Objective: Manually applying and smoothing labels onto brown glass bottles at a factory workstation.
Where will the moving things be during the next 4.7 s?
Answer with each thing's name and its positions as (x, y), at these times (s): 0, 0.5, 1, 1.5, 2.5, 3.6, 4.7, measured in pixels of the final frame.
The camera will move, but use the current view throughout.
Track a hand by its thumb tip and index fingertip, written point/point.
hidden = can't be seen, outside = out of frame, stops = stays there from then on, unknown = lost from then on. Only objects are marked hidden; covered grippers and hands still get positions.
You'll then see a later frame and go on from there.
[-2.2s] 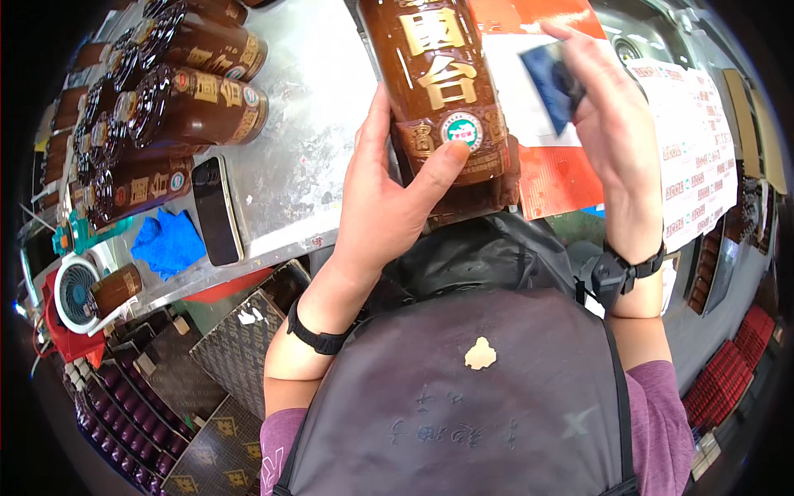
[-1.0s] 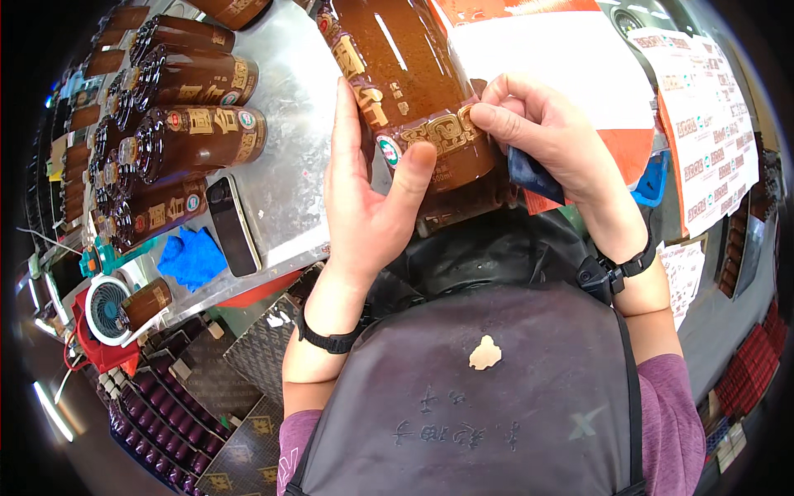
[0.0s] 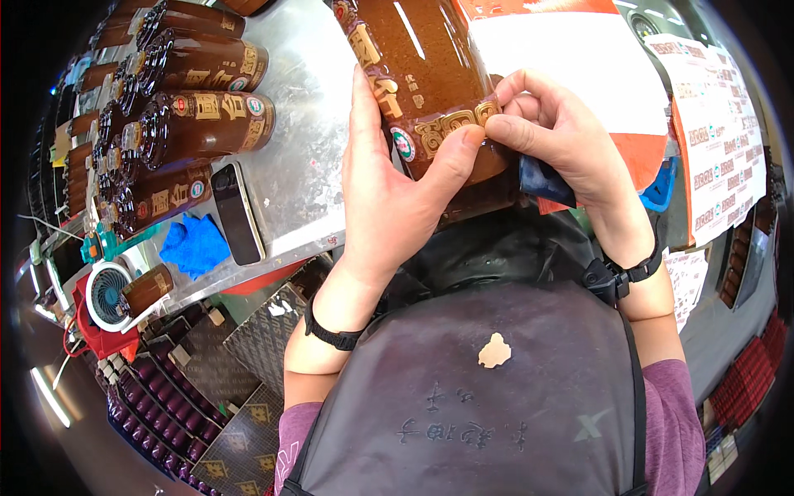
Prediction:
dark blue squeegee card: (543, 181) (543, 179) (547, 181) (547, 176) (519, 122) (541, 97) (572, 88)
left hand: (471, 135)/(377, 64) (460, 122)/(383, 61) (464, 126)/(384, 61) (447, 109)/(388, 57) (456, 128)/(391, 63) (478, 166)/(365, 58) (468, 169)/(367, 66)
right hand: (484, 123)/(494, 115) (483, 115)/(489, 109) (493, 120)/(491, 103) (493, 108)/(488, 102) (536, 95)/(522, 61) (533, 98)/(519, 67) (557, 97)/(553, 71)

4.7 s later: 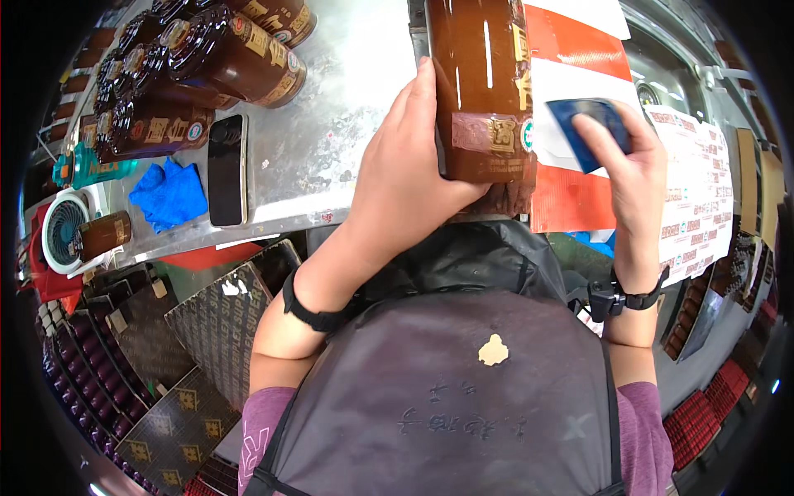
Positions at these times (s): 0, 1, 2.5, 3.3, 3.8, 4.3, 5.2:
brown glass bottle with gold label: (480, 77) (481, 86) (488, 84) (482, 71) (468, 68) (466, 63) (481, 80)
dark blue squeegee card: (587, 130) (577, 153) (523, 188) (482, 202) (455, 201) (460, 190) (537, 129)
left hand: (483, 176)/(431, 60) (496, 144)/(429, 76) (501, 189)/(430, 62) (493, 173)/(441, 60) (481, 177)/(421, 66) (472, 168)/(418, 62) (502, 187)/(429, 62)
right hand: (575, 134)/(575, 114) (592, 126)/(573, 111) (541, 211)/(530, 178) (506, 205)/(495, 173) (476, 189)/(470, 168) (473, 190)/(470, 169) (535, 147)/(535, 114)

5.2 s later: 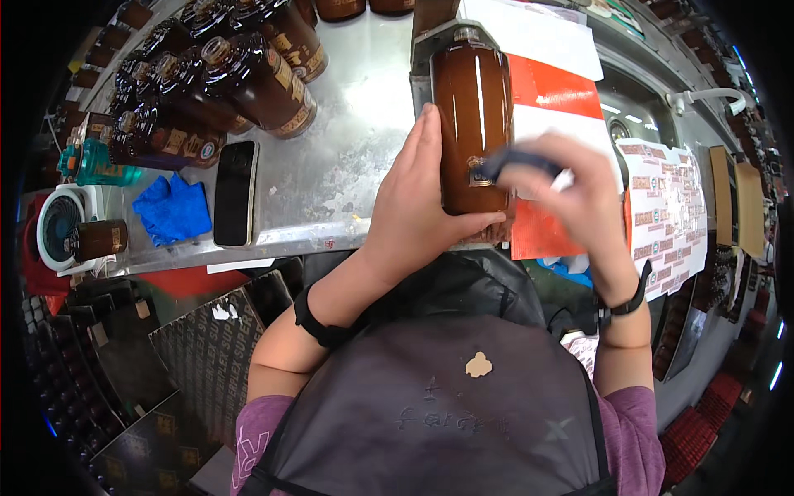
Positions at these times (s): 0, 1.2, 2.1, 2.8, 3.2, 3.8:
dark blue squeegee card: (519, 165) (551, 165) (536, 199) (497, 239) (561, 188) (524, 240)
left hand: (488, 217)/(431, 107) (492, 203)/(451, 87) (471, 182)/(428, 98) (484, 209)/(442, 89) (480, 215)/(440, 96) (473, 189)/(424, 100)
right hand: (517, 180)/(517, 153) (553, 164)/(555, 143) (552, 185)/(536, 176) (519, 242)/(512, 220) (564, 185)/(564, 157) (504, 188)/(510, 206)

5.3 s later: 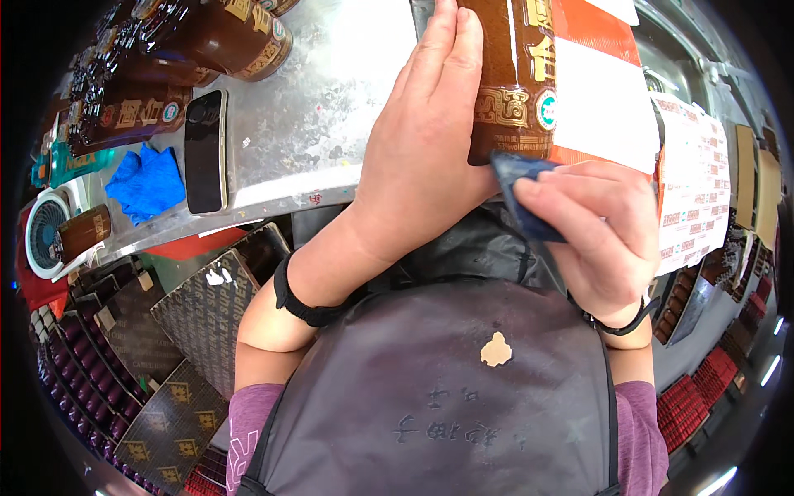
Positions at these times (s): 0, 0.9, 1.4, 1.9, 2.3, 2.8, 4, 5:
brown glass bottle with gold label: (511, 62) (522, 51) (510, 42) (499, 62) (489, 56) (488, 58) (507, 54) (503, 54)
dark blue squeegee card: (528, 196) (549, 122) (503, 163) (591, 138) (580, 132) (583, 135) (553, 130) (601, 115)
left hand: (505, 138)/(459, 4) (519, 149)/(486, 10) (501, 140)/(474, 10) (474, 151)/(445, 20) (484, 147)/(439, 3) (477, 146)/(433, 8) (503, 140)/(463, 3) (491, 140)/(462, 3)
right hand: (542, 232)/(526, 188) (577, 167)/(549, 124) (559, 144)/(529, 102) (584, 121)/(588, 109) (577, 117)/(576, 99) (583, 148)/(584, 118) (579, 159)/(563, 114) (590, 134)/(590, 100)

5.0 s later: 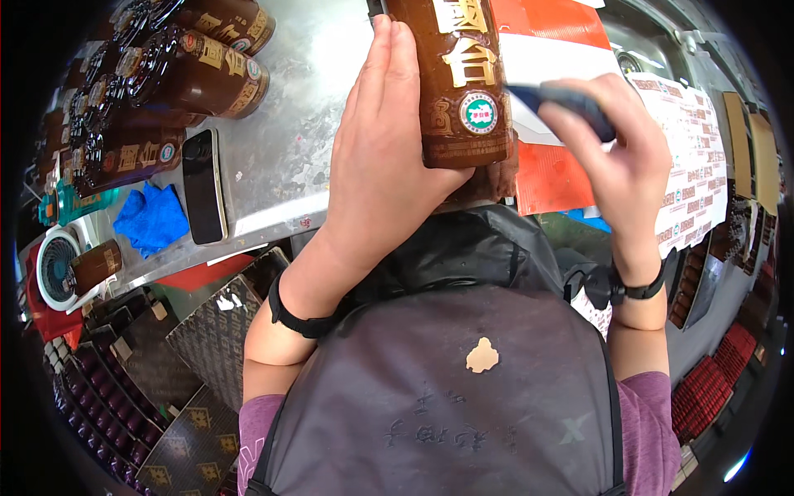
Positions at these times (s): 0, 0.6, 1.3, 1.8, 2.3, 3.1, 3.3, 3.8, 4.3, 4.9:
dark blue squeegee card: (561, 107) (551, 151) (566, 145) (569, 115) (591, 116) (563, 55) outside outside outside outside
left hand: (460, 149)/(405, 24) (457, 153)/(401, 26) (446, 157)/(390, 57) (469, 200)/(396, 50) (461, 167)/(407, 34) (492, 168)/(396, 23) (489, 163)/(386, 27) (492, 154)/(382, 33) (493, 161)/(434, 44) (480, 152)/(435, 41)
right hand: (554, 128)/(546, 93) (546, 140)/(543, 124) (569, 130)/(562, 100) (561, 120)/(562, 97) (608, 90)/(589, 84) (551, 59)/(549, 30) (522, 29)/outside outside outside outside

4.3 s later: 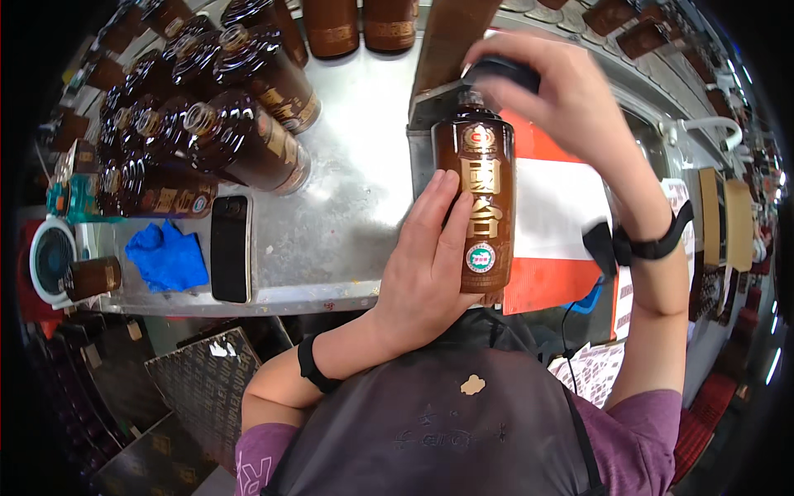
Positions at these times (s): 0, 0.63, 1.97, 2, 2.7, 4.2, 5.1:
dark blue squeegee card: (499, 74) (537, 108) (545, 83) (564, 80) hidden hidden (585, 220)
thin translucent cover sheet: (529, 70) (529, 70) (527, 50) (546, 62) (580, 214) (556, 196) (607, 168)
left hand: (489, 277)/(466, 193) (480, 269)/(468, 191) (480, 279)/(491, 190) (478, 279)/(491, 190) unknown
right hand: (479, 109)/(471, 83) (528, 102)/(523, 79) (547, 43)/(545, 48) (569, 42)/(567, 45) (519, 252)/(525, 248) (493, 243)/(494, 233) (575, 181)/(600, 175)

